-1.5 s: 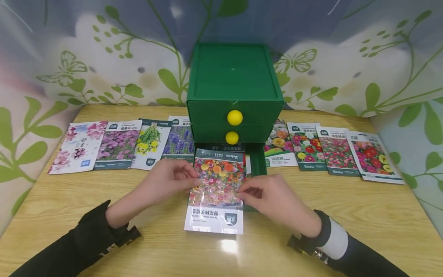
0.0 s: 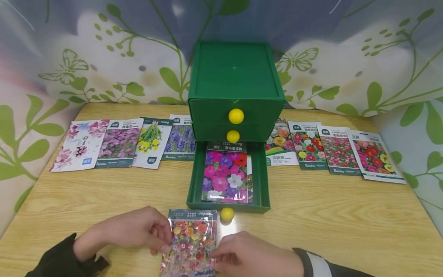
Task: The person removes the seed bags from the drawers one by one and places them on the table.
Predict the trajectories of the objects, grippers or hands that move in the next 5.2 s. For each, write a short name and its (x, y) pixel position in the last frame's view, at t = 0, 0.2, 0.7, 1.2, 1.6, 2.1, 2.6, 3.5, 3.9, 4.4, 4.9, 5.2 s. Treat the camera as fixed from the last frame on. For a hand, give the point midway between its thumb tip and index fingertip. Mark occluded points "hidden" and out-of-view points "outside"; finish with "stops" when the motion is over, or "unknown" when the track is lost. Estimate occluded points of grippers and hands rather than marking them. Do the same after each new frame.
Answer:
pink and purple petunia seed packet: (226, 172) (226, 172) (226, 172) (226, 172) (226, 172) (226, 172) (226, 171) (227, 172) (227, 172) (226, 170) (228, 173) (230, 188)
left hand: (172, 241) (174, 237) (175, 232) (177, 228) (179, 204) (209, 184) (210, 180) (210, 177) (210, 178) (211, 173) (211, 171) (212, 187)
right hand: (211, 258) (210, 254) (212, 243) (220, 244) (237, 221) (242, 184) (241, 182) (241, 182) (240, 180) (240, 174) (248, 175) (252, 193)

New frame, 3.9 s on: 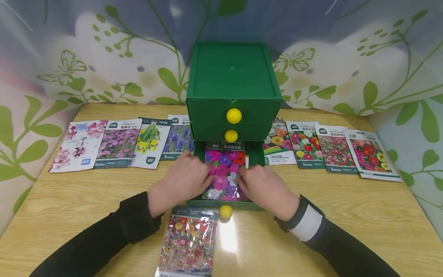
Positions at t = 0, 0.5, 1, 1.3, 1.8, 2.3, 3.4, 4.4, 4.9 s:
pink and purple petunia seed packet: (225, 171) (225, 169) (227, 172) (228, 186) (237, 222) (239, 253) (235, 249) stops
left hand: (209, 178) (209, 172) (209, 171) (210, 187) (214, 225) (213, 267) (215, 253) (209, 191) (211, 179)
right hand: (239, 180) (239, 173) (246, 174) (250, 192) (261, 226) (266, 266) (258, 254) (260, 201) (241, 178)

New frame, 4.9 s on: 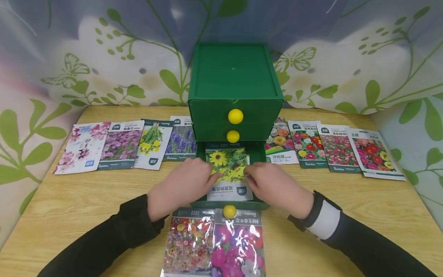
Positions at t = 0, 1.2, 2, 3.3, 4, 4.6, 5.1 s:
yellow sunflower seed packet: (228, 171) (231, 167) (244, 173) (295, 247) (288, 250) (284, 249) (284, 249)
left hand: (214, 179) (215, 163) (226, 167) (269, 259) (265, 263) (250, 226) (222, 177)
right hand: (244, 178) (245, 167) (261, 172) (314, 256) (309, 262) (305, 236) (268, 184)

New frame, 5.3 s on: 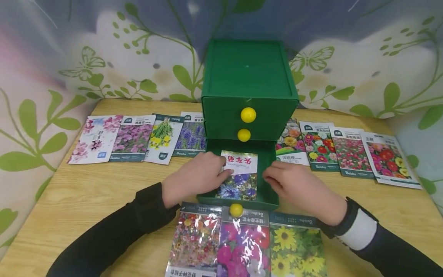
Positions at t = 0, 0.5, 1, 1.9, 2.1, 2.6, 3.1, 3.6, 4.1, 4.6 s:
blue cornflower seed packet: (238, 175) (239, 174) (238, 174) (240, 166) (246, 169) (274, 189) (308, 222) (335, 248) (345, 255) (344, 253)
left hand: (226, 173) (226, 177) (229, 175) (227, 154) (230, 156) (251, 178) (284, 216) (308, 249) (323, 260) (321, 258)
right hand: (263, 179) (255, 182) (252, 177) (257, 163) (262, 167) (287, 180) (319, 210) (345, 241) (357, 253) (357, 251)

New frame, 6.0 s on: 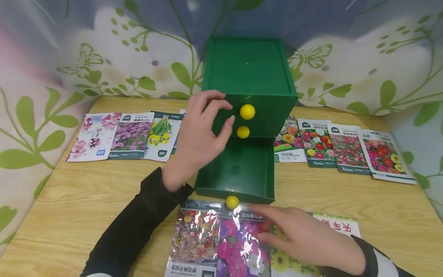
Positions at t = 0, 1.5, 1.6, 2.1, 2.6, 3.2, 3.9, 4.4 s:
green drawer with yellow knob: (235, 172) (238, 169) (238, 169) (239, 161) (241, 152) (240, 148) (240, 146) (239, 144)
left hand: (231, 114) (225, 98) stops
right hand: (249, 216) (230, 203) (231, 203) (235, 193) (236, 179) (235, 170) (234, 164) (233, 159)

